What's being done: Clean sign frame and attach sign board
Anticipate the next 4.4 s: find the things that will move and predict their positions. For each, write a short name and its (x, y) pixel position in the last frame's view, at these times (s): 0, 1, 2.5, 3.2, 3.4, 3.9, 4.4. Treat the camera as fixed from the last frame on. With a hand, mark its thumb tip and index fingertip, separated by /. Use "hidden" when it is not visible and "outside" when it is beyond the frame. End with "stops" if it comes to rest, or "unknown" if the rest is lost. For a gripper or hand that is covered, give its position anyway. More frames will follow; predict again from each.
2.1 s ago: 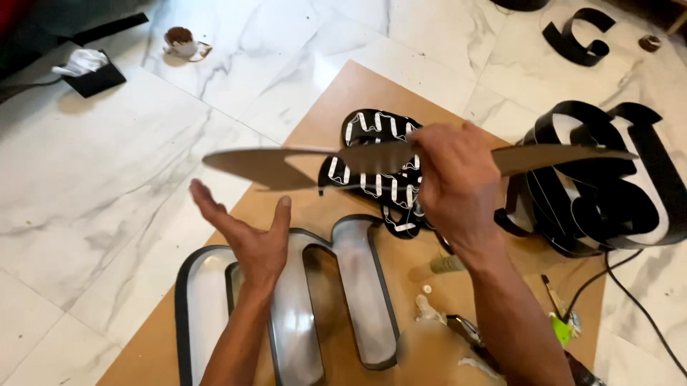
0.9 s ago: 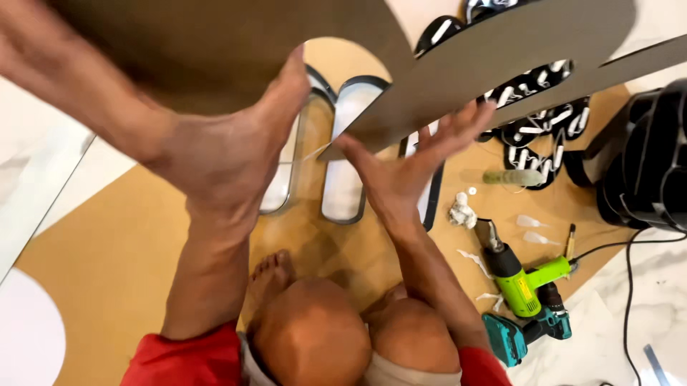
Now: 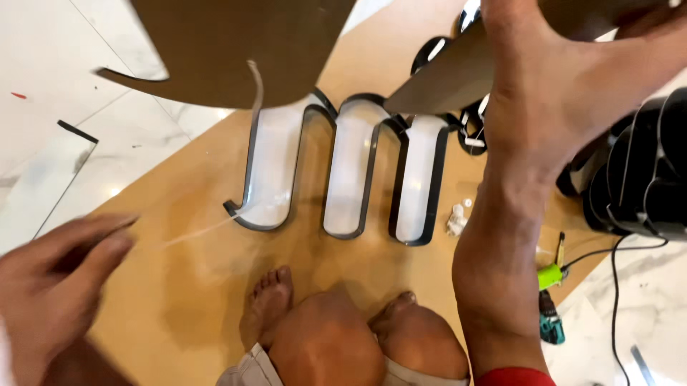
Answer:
thin pale strip: (220, 223) (230, 244) (176, 279) stops
left hand: (130, 230)/(129, 211) (183, 279)/(189, 277) (303, 167)/(250, 133) (303, 167)/(251, 131) (303, 168)/(253, 132) stops

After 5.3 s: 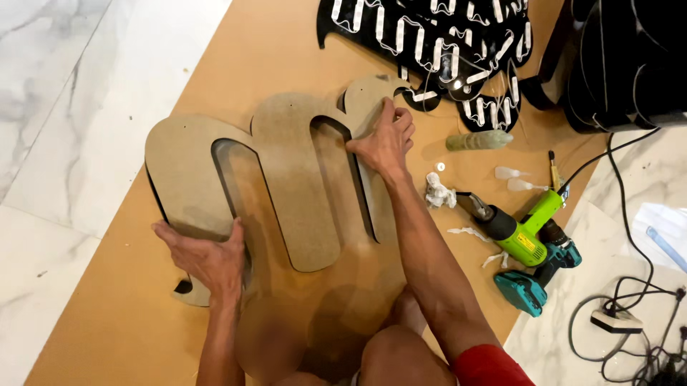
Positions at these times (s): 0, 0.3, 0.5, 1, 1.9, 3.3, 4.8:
left hand: (238, 224)/(156, 227) (234, 224)/(149, 230) (233, 224)/(148, 231) (232, 222)/(147, 227) (223, 200)/(136, 189) (395, 111)/(393, 97) (371, 211)/(398, 200)
right hand: (347, 148)/(386, 101) (346, 150)/(381, 106) (345, 150)/(380, 106) (340, 145)/(377, 105) (340, 140)/(379, 103) (390, 185)/(399, 168) (366, 258)/(401, 231)

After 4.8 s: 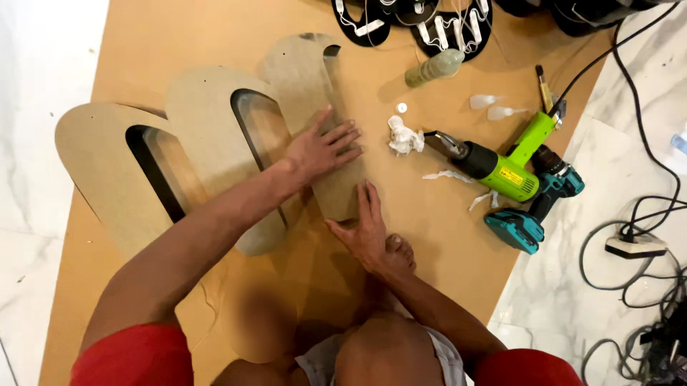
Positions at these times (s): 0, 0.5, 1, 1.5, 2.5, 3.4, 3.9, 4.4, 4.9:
brown M-shaped sign board: (218, 150) (211, 144) (207, 135) (205, 133) (209, 133) (211, 144) (218, 149) (215, 145) (209, 139)
left hand: (327, 169)/(354, 152) (343, 150)/(351, 140) (339, 158)/(356, 145) (335, 163)/(360, 161) (337, 166)/(362, 162) (157, 194)/(92, 195) (163, 190)/(82, 202) (161, 187)/(77, 200) (342, 172)/(358, 145)
right hand: (328, 218)/(359, 185) (344, 211)/(354, 189) (341, 202)/(355, 181) (351, 198)/(358, 183) (345, 201)/(356, 182) (324, 199)/(347, 174) stops

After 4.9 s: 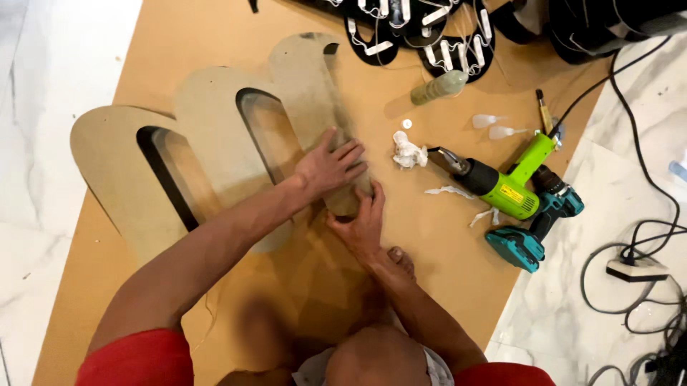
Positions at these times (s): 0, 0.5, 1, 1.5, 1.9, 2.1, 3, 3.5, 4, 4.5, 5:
brown M-shaped sign board: (223, 150) (220, 144) (220, 141) (224, 137) (224, 134) (223, 137) (233, 131) (231, 134) (222, 140) (219, 137) (218, 136)
crumpled white tissue: (408, 151) (408, 151) (408, 151) (408, 151) (406, 149) (408, 171) (424, 190) (409, 173) stops
small white glue bottle with nozzle: (501, 132) (501, 132) (501, 132) (501, 132) (501, 132) (501, 132) (501, 132) (499, 132) (545, 99) (444, 169) (384, 197)
left hand: (348, 187)/(364, 162) (341, 167)/(358, 166) (336, 178)/(361, 172) (329, 183)/(362, 173) (332, 183)/(362, 174) (323, 182)/(361, 174) (321, 179)/(364, 172) (318, 178)/(365, 170) (323, 179)/(364, 170) (341, 174)/(361, 170) (340, 176)/(363, 169)
right hand: (330, 212)/(356, 188) (327, 210)/(356, 189) (326, 209)/(356, 187) (339, 208)/(364, 185) (397, 162)/(396, 153) (397, 182)/(395, 174) (435, 208)/(432, 197) (486, 139)/(508, 128) (577, 100)/(571, 92) (428, 162)/(438, 160) (366, 185)/(371, 177)

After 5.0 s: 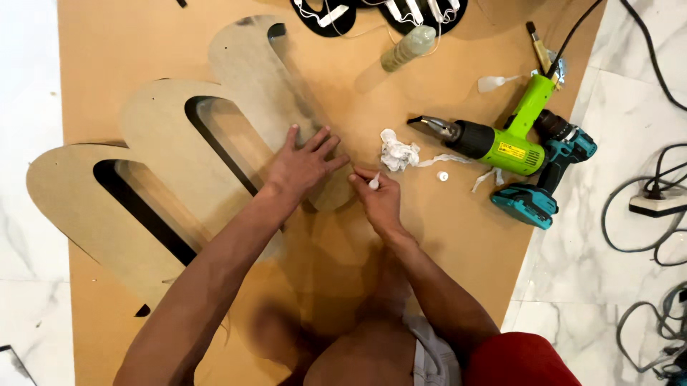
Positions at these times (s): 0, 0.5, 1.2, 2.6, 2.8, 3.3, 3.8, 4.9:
small white glue bottle with nozzle: (375, 182) (372, 184) (340, 210) (341, 211) (341, 211) (359, 211) (376, 202) (375, 200)
left hand: (321, 171)/(345, 159) (331, 170)/(346, 157) (291, 178)/(313, 138) (286, 192)/(319, 146) (315, 175)/(338, 161) (328, 162)/(339, 157) (321, 160)/(339, 156) (344, 177)/(351, 166)
right hand: (350, 177)/(355, 167) (349, 180)/(354, 167) (314, 212)/(333, 184) (314, 210)/(335, 181) (315, 211)/(334, 181) (331, 204)/(358, 174) (350, 185)/(359, 175) (348, 190)/(357, 181)

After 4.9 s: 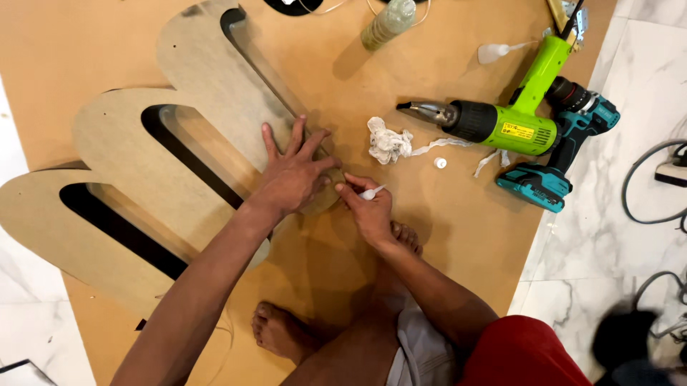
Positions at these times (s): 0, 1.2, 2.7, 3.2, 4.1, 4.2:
small white glue bottle with nozzle: (369, 194) (396, 187) (393, 189) (395, 188) (368, 195) (369, 196)
right hand: (338, 189)/(347, 177) (391, 183)/(388, 178) (387, 185)/(385, 179) (387, 193)/(395, 183) (342, 191)/(346, 186) (341, 190)/(346, 186)

